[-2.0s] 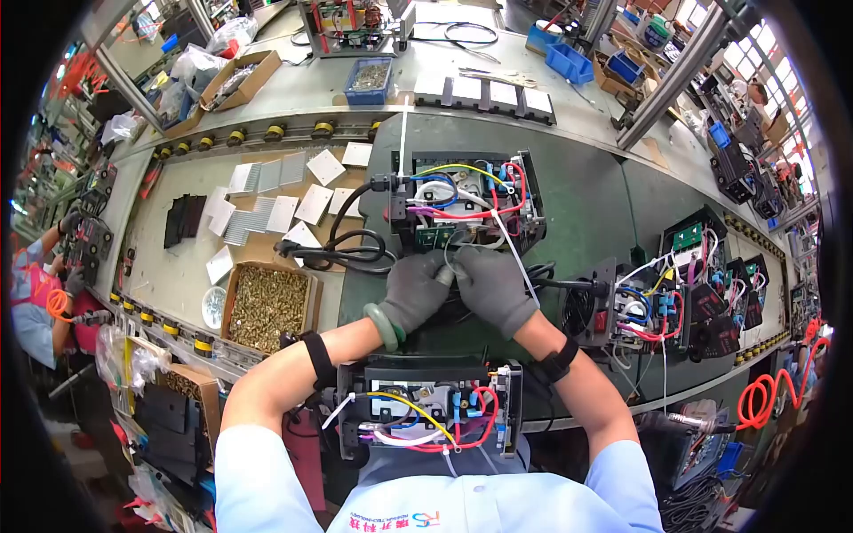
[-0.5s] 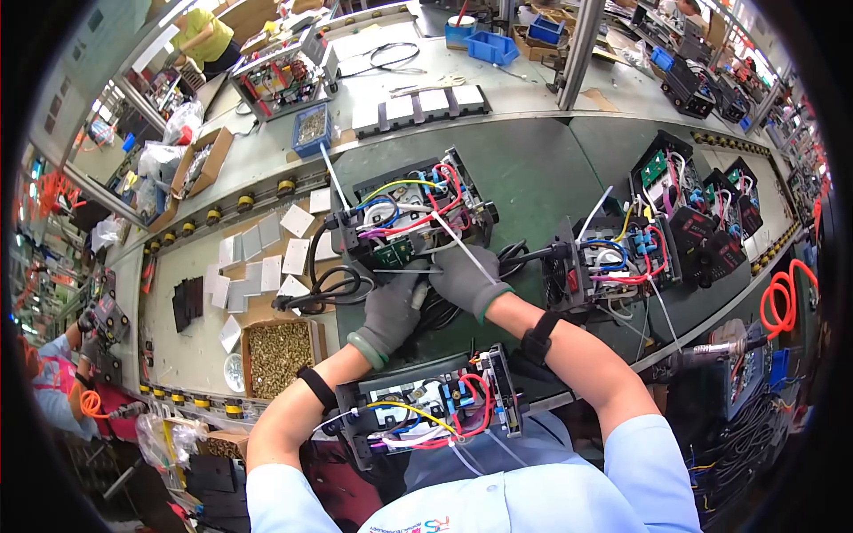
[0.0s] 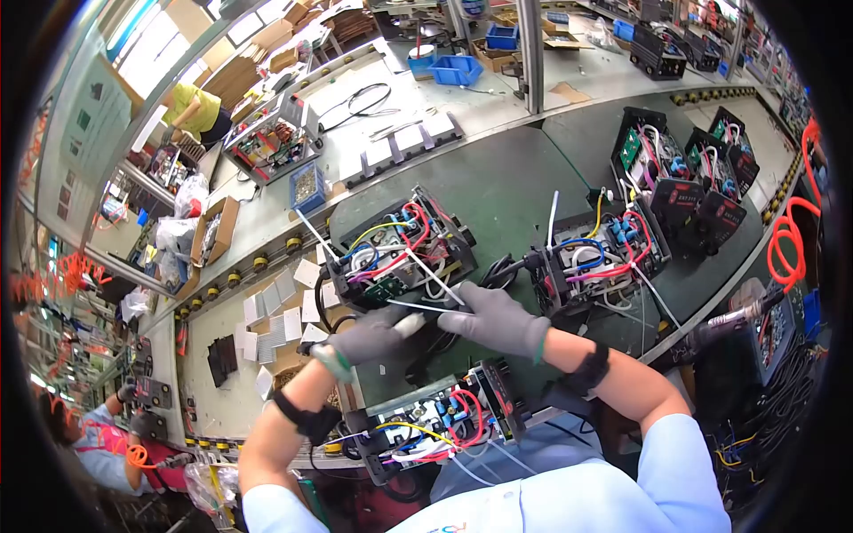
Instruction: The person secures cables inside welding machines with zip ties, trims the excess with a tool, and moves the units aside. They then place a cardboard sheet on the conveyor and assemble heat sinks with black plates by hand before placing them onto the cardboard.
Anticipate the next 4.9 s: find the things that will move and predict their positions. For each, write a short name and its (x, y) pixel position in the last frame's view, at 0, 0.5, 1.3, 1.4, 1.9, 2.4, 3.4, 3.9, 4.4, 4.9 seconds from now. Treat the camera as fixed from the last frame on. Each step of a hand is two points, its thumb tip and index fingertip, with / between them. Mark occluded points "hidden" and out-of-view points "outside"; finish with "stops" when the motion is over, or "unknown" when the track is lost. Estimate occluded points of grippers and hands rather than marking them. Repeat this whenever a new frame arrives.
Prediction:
open black welding machine: (397, 249) (408, 250) (397, 251) (399, 250) (396, 249) (385, 249) (399, 243) (415, 241) (402, 243) (407, 248)
left hand: (418, 322)/(419, 301) (422, 255)/(423, 246) (429, 249)/(423, 245) (430, 248)/(426, 240) (422, 240)/(426, 233) (432, 246)/(425, 243) (437, 255)/(433, 251) (436, 258)/(435, 249) (439, 251)/(434, 254) (447, 263)/(449, 256)
right hand: (448, 310)/(456, 304) (474, 311)/(460, 313) (437, 273)/(438, 264) (448, 284)/(446, 278) (447, 221)/(449, 220) (448, 241)/(440, 223) (444, 253)/(443, 248) (448, 264)/(454, 257) (438, 246)/(446, 240) (583, 353)/(578, 339)

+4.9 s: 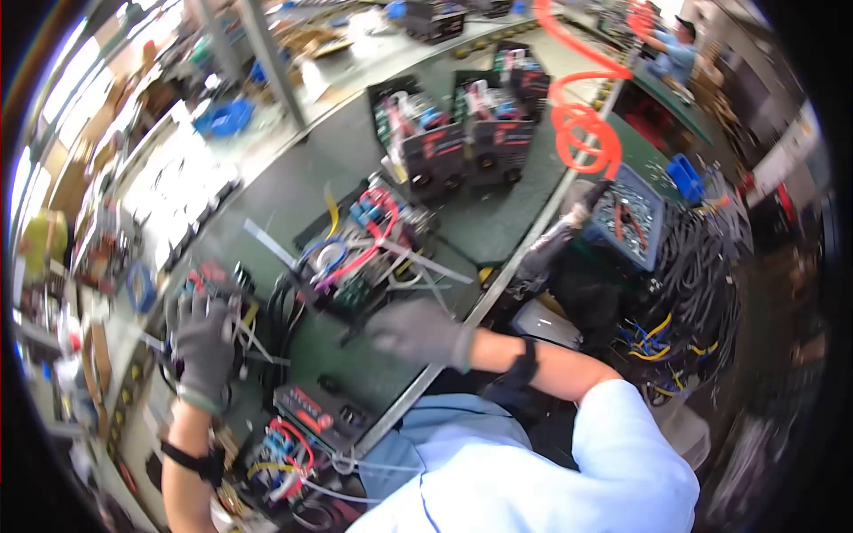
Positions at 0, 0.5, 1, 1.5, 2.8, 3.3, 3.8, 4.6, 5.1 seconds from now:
flat black wrench: hidden (362, 327) (449, 295) (290, 266) (341, 330) (277, 262) (259, 355) (233, 261) (225, 210)
left hand: (223, 317)/(221, 310) (215, 300)/(208, 296) (275, 293)/(263, 273) (283, 298)/(284, 294) (312, 309)/(301, 299) (282, 292)/(276, 278) (301, 300)/(309, 296) (289, 287)/(281, 274) (280, 282)/(275, 266)
right hand: (381, 344)/(373, 332) (416, 306)/(399, 298) (430, 310)/(411, 305) (263, 296)/(263, 297) (368, 361)/(343, 347) (275, 269)/(291, 264) (270, 346)/(240, 347) (289, 281)/(295, 283) (213, 227)/(220, 237)

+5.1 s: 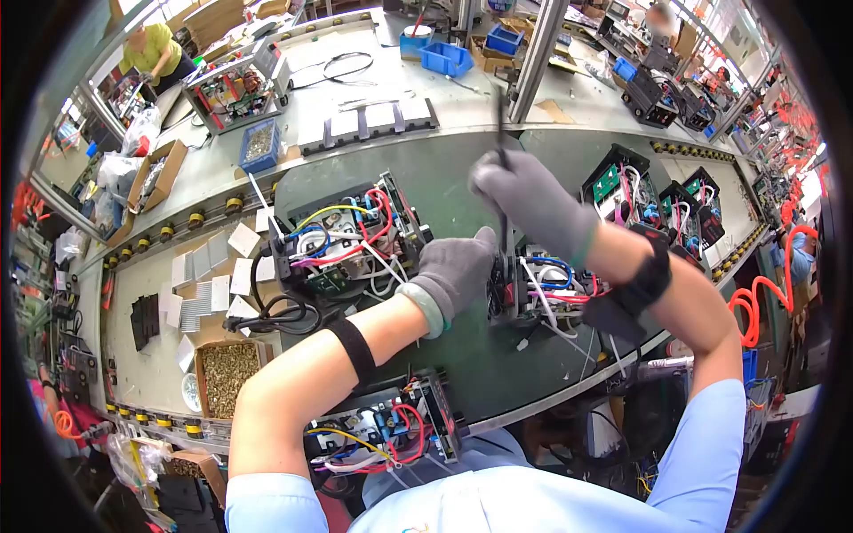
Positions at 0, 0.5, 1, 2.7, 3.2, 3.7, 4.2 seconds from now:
flat black wrench: (501, 173) (396, 186) (267, 212) hidden hidden hidden hidden
left hand: (470, 264)/(474, 246) (488, 296)/(468, 268) (249, 270)/(249, 250) (282, 278)/(287, 260) (268, 246)/(260, 231) (275, 288)/(290, 265) (267, 247)/(270, 226)
right hand: (480, 179)/(476, 194) outside (242, 237)/(227, 243) (229, 202)/(234, 195) (253, 208)/(259, 204) (316, 360)/(311, 348) (259, 223)/(274, 223)

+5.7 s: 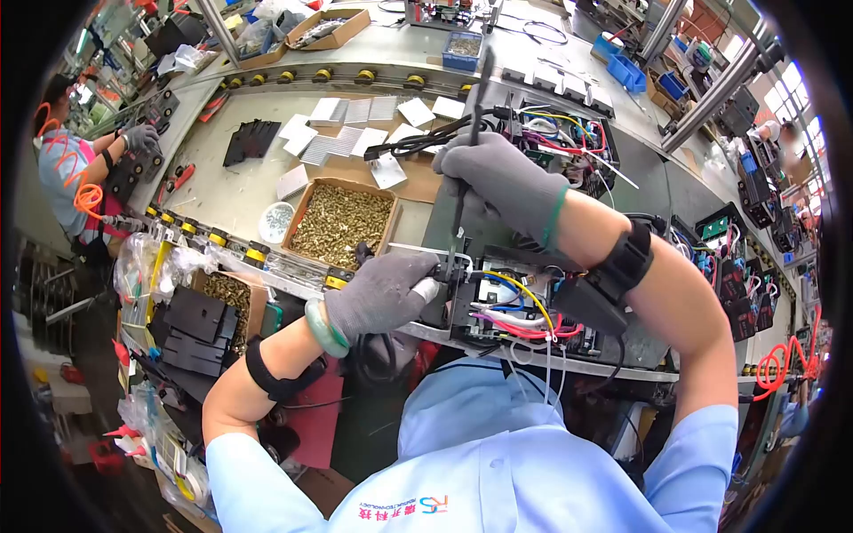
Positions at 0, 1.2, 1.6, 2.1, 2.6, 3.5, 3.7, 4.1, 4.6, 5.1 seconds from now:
open black welding machine: (526, 304) (526, 304) (526, 304) (526, 304) (526, 304) (526, 304) (526, 304) (526, 304) (524, 295) (526, 280)
flat black wrench: (469, 153) hidden (430, 161) (430, 286) (472, 225) (465, 205) (673, 80) (690, 195) hidden hidden
left hand: (431, 286)/(443, 272) (440, 292)/(456, 265) (442, 234)/(457, 218) (432, 294)/(451, 273) (440, 255)/(456, 233) (465, 229)/(459, 198) (433, 240)/(431, 213) (393, 197)/(402, 196) (502, 219)/(506, 217) (419, 148)/(412, 130)
right hand: (444, 165)/(438, 175) (412, 350)/(409, 337) (425, 184)/(430, 196) (399, 362)/(388, 356) (457, 174)/(451, 171) (461, 189)/(464, 173) (580, 79)/(575, 73) (676, 208)/(658, 195) (553, 359)/(576, 316) (574, 314)/(592, 298)

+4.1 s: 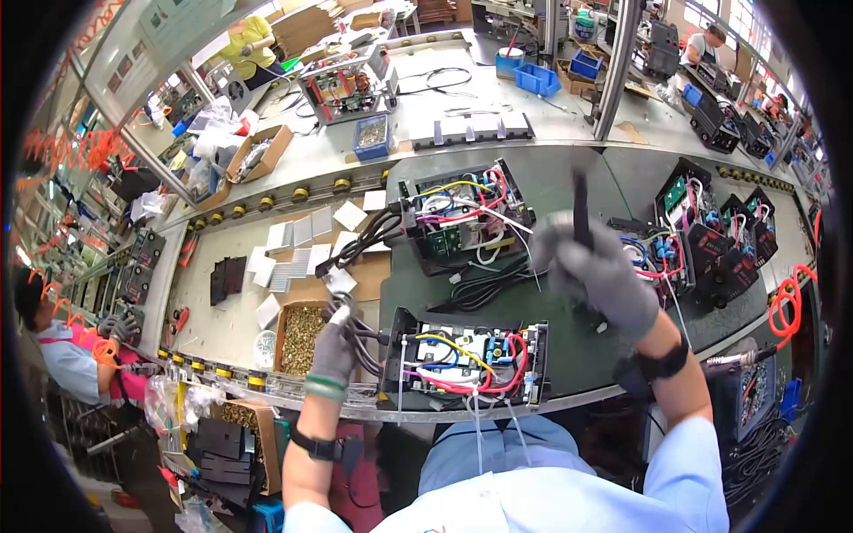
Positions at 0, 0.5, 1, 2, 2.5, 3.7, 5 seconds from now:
open black welding machine: (467, 361) (470, 365) (478, 345) (158, 310) stops
flat black wrench: (581, 220) hidden hidden hidden hidden hidden (574, 275)
green conveyor pallet: (520, 286) (520, 286) (520, 286) (542, 284) (532, 270) (491, 275) (222, 270)
left hand: (339, 312)/(348, 307) (427, 306)/(437, 298) (355, 254)/(345, 239) (388, 274)/(399, 291) (363, 287)/(369, 293) (338, 287)/(358, 294) (370, 356)/(358, 343)
right hand: (565, 245)/(543, 239) (517, 413)/(534, 364) (534, 361)/(550, 338) (659, 336)/(662, 331) (662, 330)/(664, 326) (635, 331)/(634, 328) (449, 281)/(453, 268)

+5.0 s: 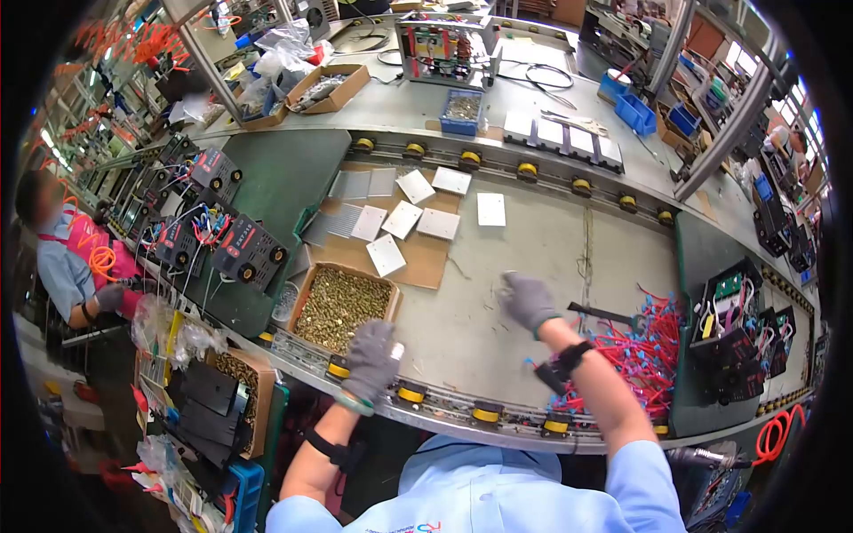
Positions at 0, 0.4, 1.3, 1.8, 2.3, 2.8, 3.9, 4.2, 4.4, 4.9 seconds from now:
brown cardboard sheet: (393, 224) (377, 219) (536, 249) (583, 281) (585, 284) (656, 319) (709, 385) (682, 361) (673, 350) (656, 175)
aluminium heat sink: (452, 181) (452, 181) (599, 234) (623, 257) (618, 263) (653, 272) (603, 255) stops
aluminium heat sink: (416, 187) (416, 187) (564, 239) (582, 259) (572, 250) (605, 275) (554, 308) hidden hidden hidden
aluminium heat sink: (439, 224) (439, 224) (594, 275) (608, 278) (586, 271) (605, 284) hidden hidden hidden hidden
aluminium heat sink: (401, 220) (401, 220) (557, 267) (553, 262) (548, 257) (571, 280) hidden hidden hidden hidden
aluminium heat sink: (369, 223) (369, 223) (522, 267) (533, 293) (512, 292) (544, 326) (498, 325) (487, 325) stops
aluminium heat sink: (385, 256) (385, 256) (526, 302) (531, 317) (508, 320) (501, 304) (439, 269) stops
aluminium heat sink: (382, 181) (382, 181) (536, 224) (554, 254) (531, 215) (531, 215) (531, 215) (531, 215) (531, 215) hidden
aluminium heat sink: (356, 184) (356, 184) (505, 222) (529, 253) (515, 243) hidden (503, 233) stops
aluminium heat sink: (337, 184) (337, 184) (478, 208) (514, 238) (508, 231) (477, 265) hidden hidden hidden hidden
aluminium heat sink: (345, 220) (345, 220) (483, 267) (488, 295) (467, 287) (491, 334) (448, 316) stops
aluminium heat sink: (319, 229) (319, 229) (449, 269) (456, 299) (436, 288) (419, 314) stops
left hand: (400, 348)/(393, 331) (404, 354)/(395, 332) (578, 322)/(599, 299) (578, 303)/(603, 283) (565, 316)/(585, 293) (503, 264)/(505, 242) (558, 283)/(552, 248) (567, 322)/(567, 290) (523, 309)/(530, 304) (506, 195)/(503, 195)
right hand: (503, 293)/(510, 280) (430, 254)/(438, 266) (578, 314)/(574, 314) (601, 346)/(591, 347) (581, 357)/(574, 349) (646, 373)/(629, 363) (725, 464)/(729, 438) (718, 437)/(713, 414) (712, 425)/(705, 404) (683, 245)/(678, 233)

